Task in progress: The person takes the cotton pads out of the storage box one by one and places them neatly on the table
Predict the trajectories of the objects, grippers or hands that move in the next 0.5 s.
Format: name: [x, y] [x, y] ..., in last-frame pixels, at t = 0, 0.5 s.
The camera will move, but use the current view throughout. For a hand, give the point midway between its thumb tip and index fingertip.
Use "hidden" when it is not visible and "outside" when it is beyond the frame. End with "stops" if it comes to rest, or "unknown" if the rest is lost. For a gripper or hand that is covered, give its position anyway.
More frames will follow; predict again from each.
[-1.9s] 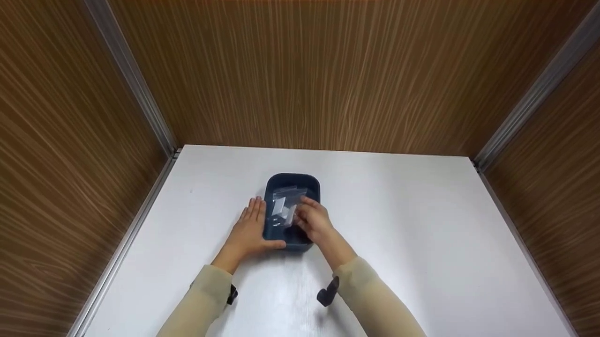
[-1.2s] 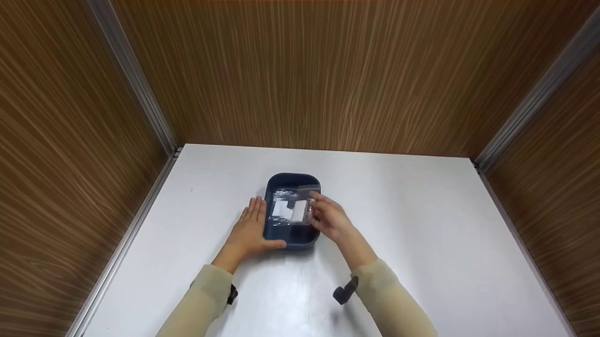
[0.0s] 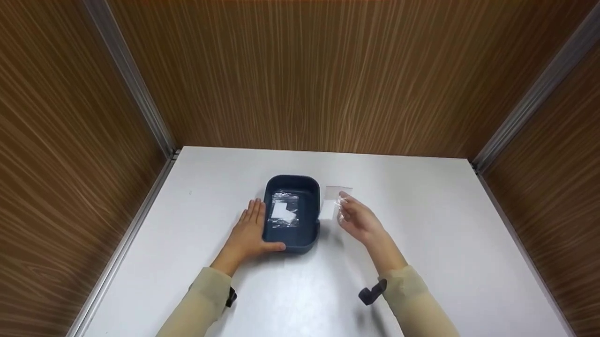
cotton pad in clear zip bag: [333, 205] [345, 208]

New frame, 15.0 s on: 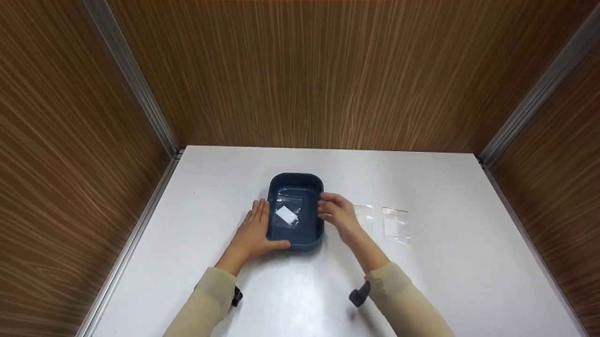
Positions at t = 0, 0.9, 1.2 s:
right hand: [327, 197] [306, 200] [305, 201]

